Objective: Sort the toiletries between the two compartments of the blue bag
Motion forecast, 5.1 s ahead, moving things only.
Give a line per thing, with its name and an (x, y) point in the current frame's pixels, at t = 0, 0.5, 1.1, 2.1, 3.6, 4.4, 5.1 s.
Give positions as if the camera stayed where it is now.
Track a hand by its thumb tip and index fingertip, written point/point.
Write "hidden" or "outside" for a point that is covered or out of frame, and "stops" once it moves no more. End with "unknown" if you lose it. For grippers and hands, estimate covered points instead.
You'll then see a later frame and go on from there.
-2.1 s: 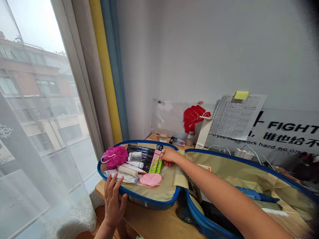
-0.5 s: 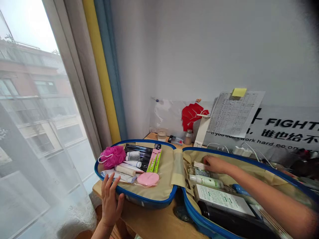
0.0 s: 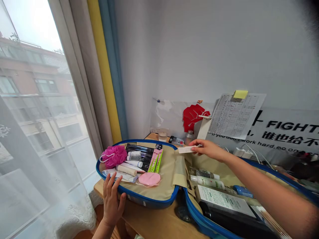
small white and orange box: (186, 149) (164, 164) (162, 166) stops
long white printed box: (225, 202) (225, 202) (225, 202) (225, 202) (135, 142) (132, 146) (133, 146)
right hand: (189, 148)/(188, 147) (160, 156)/(163, 156) (174, 144)/(176, 144) (219, 187)/(210, 181) (137, 146)/(139, 143) (139, 145)/(140, 140) outside/(227, 213)

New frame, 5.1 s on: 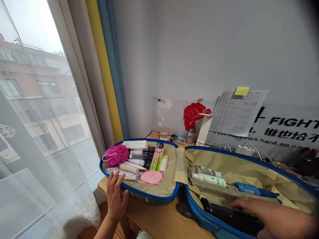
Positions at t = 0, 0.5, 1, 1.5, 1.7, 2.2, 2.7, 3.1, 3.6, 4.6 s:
black cylindrical bottle: (229, 216) (173, 187) (130, 164) (128, 174) (128, 174) (127, 176) stops
small clear bottle: (205, 171) (205, 171) (205, 171) (205, 171) (205, 171) (205, 171) (203, 170) (201, 170) (202, 164) hidden
left hand: (126, 187)/(123, 173) (126, 187)/(123, 174) (125, 189)/(116, 174) (129, 179)/(130, 160) (129, 180)/(132, 164) (126, 182)/(128, 166) stops

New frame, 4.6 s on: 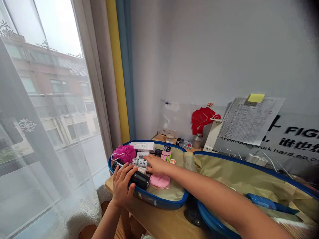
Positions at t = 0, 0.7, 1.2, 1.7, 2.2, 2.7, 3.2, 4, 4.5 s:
white bottle with green label: (220, 188) (220, 188) (213, 185) (179, 176) (143, 166) (138, 166) stops
blue tube: (269, 204) (269, 204) (269, 204) (269, 204) (269, 204) (269, 204) (269, 204) (267, 203) (257, 181)

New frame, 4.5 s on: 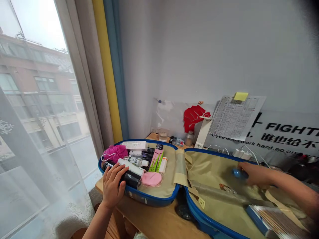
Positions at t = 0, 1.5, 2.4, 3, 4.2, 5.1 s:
blue tube: (241, 173) (136, 154) stops
small hair clip: (228, 189) (228, 189) (220, 183) (169, 158) (157, 160) hidden
right hand: (243, 177)/(238, 173) (168, 143)/(168, 143) (212, 178)/(214, 177) (165, 157)/(165, 158) (154, 162)/(155, 159) unknown

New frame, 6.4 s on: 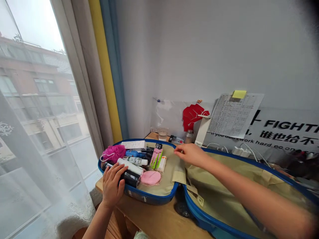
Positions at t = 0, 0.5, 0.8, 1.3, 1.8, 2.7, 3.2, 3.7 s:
pack of cotton swabs: hidden (280, 225) (252, 195) (218, 158) (154, 158) (155, 162) stops
white and blue box: hidden (276, 220) (276, 220) (276, 220) (276, 220) (276, 220) (268, 218) (258, 203)
right hand: (175, 153)/(175, 153) (251, 199)/(247, 193) unknown

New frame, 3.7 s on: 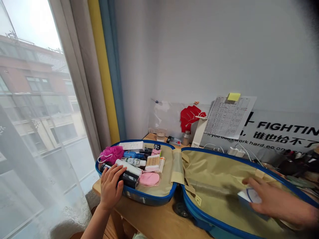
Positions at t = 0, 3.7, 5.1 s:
black cylindrical bottle: (125, 177) (114, 155) (114, 155)
white and blue box: (253, 200) (144, 154) (306, 231)
left hand: (121, 179)/(125, 168) (141, 154)/(136, 149) outside/(238, 212)

